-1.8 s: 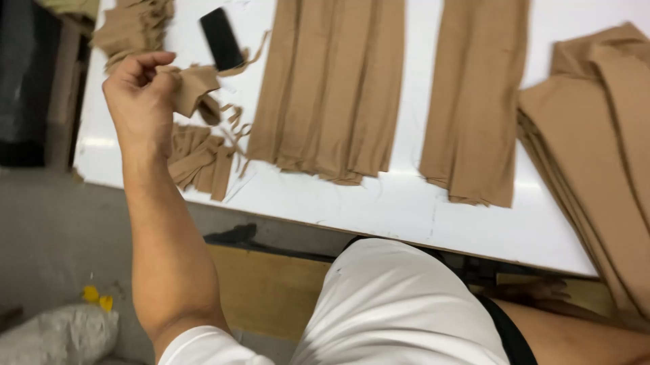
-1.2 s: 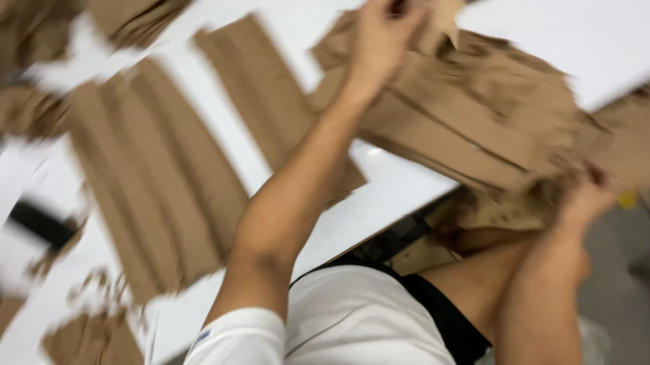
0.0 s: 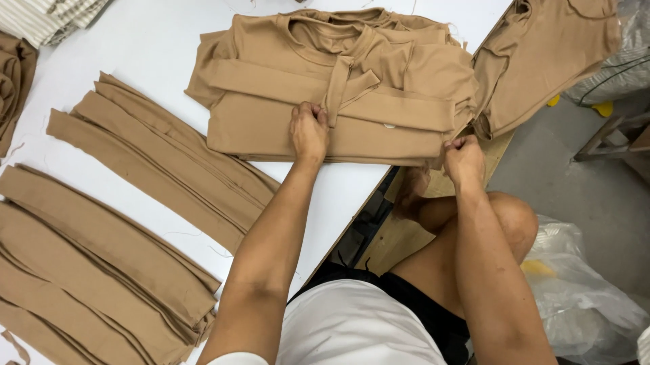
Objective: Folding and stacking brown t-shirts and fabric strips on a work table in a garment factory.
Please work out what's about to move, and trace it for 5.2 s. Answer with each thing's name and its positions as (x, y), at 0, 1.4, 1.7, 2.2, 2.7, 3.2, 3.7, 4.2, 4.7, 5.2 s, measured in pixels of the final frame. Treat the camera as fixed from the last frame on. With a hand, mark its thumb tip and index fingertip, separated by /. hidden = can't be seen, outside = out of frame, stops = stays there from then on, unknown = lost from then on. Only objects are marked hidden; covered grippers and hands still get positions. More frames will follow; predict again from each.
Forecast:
brown t-shirt: (340, 96) (338, 92) (342, 94) (369, 94) (370, 95) (374, 96) (361, 95) (358, 95) (345, 96) (343, 96)
long brown fabric strip: (330, 93) (330, 93) (336, 94) (376, 103) (377, 107) (375, 108) (375, 108) (375, 108) (370, 105) (369, 107)
left hand: (325, 109)/(317, 108) (218, 133)/(215, 139) (209, 92)/(209, 103) (324, 123)/(325, 117) (329, 117)/(321, 87) (277, 134)/(264, 116) (254, 132)/(233, 126) (255, 104)/(251, 101) (187, 116)/(190, 116) (238, 135)/(226, 140)
right hand: (447, 142)/(453, 145) (441, 149)/(449, 151) (448, 150)/(448, 154) (447, 153)/(446, 155) (446, 152)/(449, 156) (434, 141)/(458, 155) (426, 149)/(438, 155) (445, 149)/(458, 158) (428, 143)/(442, 156) (455, 146)/(452, 138)

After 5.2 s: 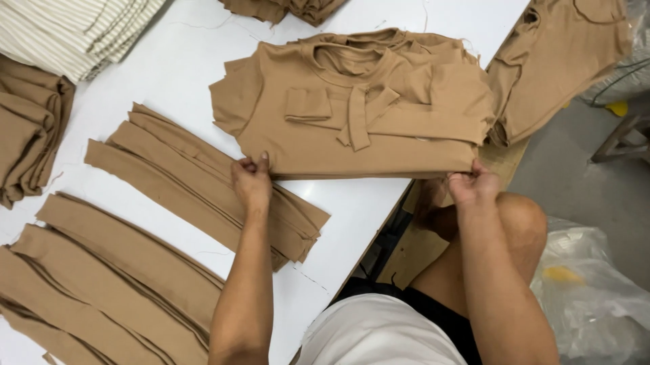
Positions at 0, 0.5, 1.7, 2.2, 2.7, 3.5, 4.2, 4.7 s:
brown t-shirt: (366, 114) (364, 119) (295, 136) (266, 76) outside hidden hidden hidden
bunch of short brown fabric strips: (363, 116) (374, 126) hidden hidden hidden hidden hidden hidden
left hand: (262, 155)/(251, 159) (278, 162)/(267, 172) (270, 162)/(297, 159) (270, 52)/(264, 41) outside (319, 253)/(319, 238) (293, 265)/(277, 254) (251, 260)/(249, 257)
right hand: (476, 155)/(472, 147) (491, 120)/(477, 114) (336, 142)/(326, 141) (449, 118)/(428, 112) (494, 73)/(484, 64) (367, 186)/(372, 139) (370, 198)/(378, 147) (354, 220)/(361, 187)

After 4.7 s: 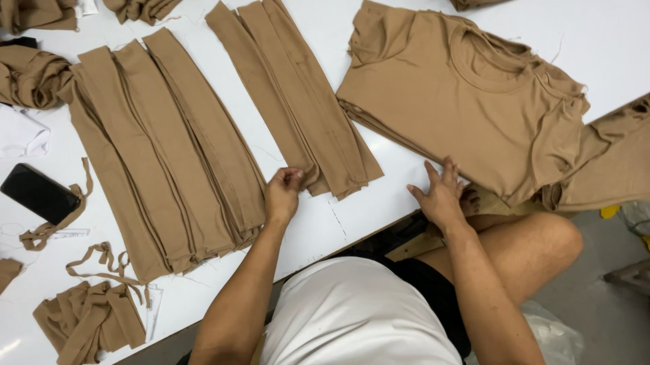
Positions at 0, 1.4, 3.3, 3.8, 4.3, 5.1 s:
long brown fabric strip: (262, 99) (360, 101) hidden (370, 89) stops
bunch of short brown fabric strips: hidden hidden hidden (72, 301) outside (461, 91)
left hand: (300, 173)/(298, 171) outside (132, 294)/(122, 294) (98, 298)/(95, 288) outside (464, 56)/(451, 49)
right hand: (409, 185)/(428, 163) (425, 285)/(422, 270) unknown

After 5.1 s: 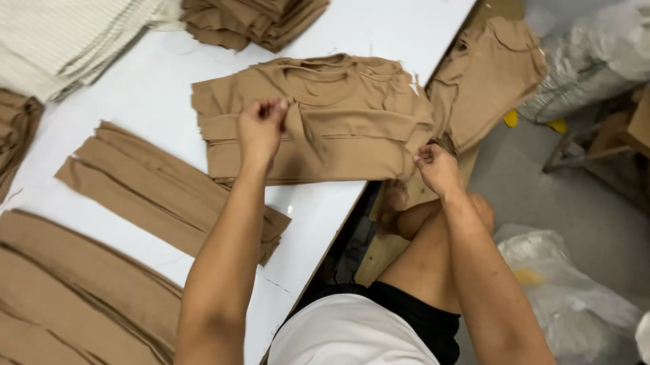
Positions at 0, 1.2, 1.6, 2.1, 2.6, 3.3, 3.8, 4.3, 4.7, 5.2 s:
brown t-shirt: (325, 127) (332, 146) (316, 149) (283, 144) (278, 148) outside outside outside hidden hidden
long brown fabric strip: (325, 125) (320, 145) (293, 146) hidden hidden hidden hidden hidden hidden hidden
bunch of short brown fabric strips: (302, 130) (335, 146) (330, 146) hidden hidden hidden hidden hidden hidden hidden
left hand: (283, 106)/(271, 104) (237, 187)/(224, 190) (240, 187)/(220, 190) (232, 186)/(226, 198) (271, 172)/(271, 171) outside outside (214, 85)/(199, 70) (265, 256)/(257, 246) (262, 248)/(261, 250)
right hand: (413, 159)/(417, 152) (448, 173)/(442, 177) (376, 132)/(379, 113) (310, 171)/(334, 157) (314, 167)/(312, 163) (332, 175)/(349, 149) (333, 173)/(349, 146) (336, 175)/(351, 150) (338, 165)/(352, 140) (353, 173)/(360, 152)

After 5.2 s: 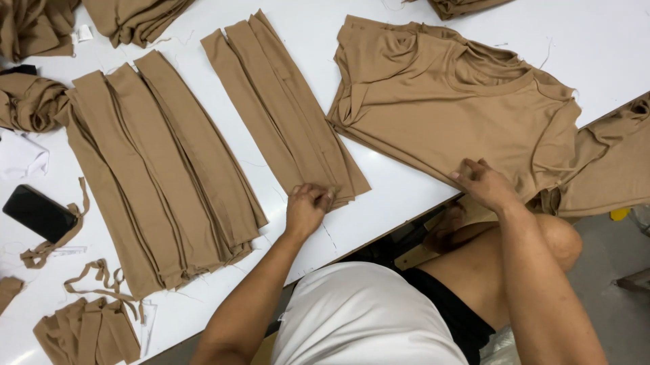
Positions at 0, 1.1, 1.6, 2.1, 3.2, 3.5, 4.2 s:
long brown fabric strip: (262, 117) (259, 131) (271, 123) (269, 119) (285, 100) (285, 100) hidden
left hand: (331, 195)/(328, 195) (231, 159)/(228, 163) (308, 221)/(303, 212) (318, 210)/(309, 198) (384, 137)/(375, 107) (361, 85)/(365, 75) (303, 188)/(297, 175)
right hand: (453, 174)/(467, 158) (363, 168)/(367, 164) (351, 189)/(354, 174) (370, 185)/(379, 178) (473, 183)/(485, 160) (528, 177)/(527, 175) (433, 195)/(437, 188)

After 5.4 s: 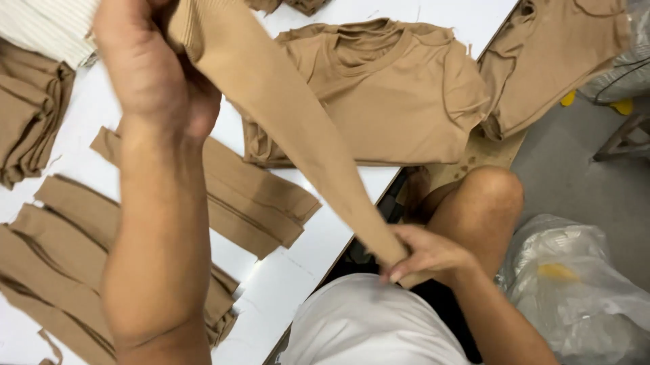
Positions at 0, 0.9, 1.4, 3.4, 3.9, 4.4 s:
long brown fabric strip: (300, 132) (345, 85) (336, 88) (253, 126) stops
left hand: outside/(165, 8) (228, 62)/(222, 63) (263, 122)/(235, 114) outside outside outside
right hand: (392, 280)/(374, 253) (438, 121)/(442, 108) (446, 121)/(453, 107) unknown

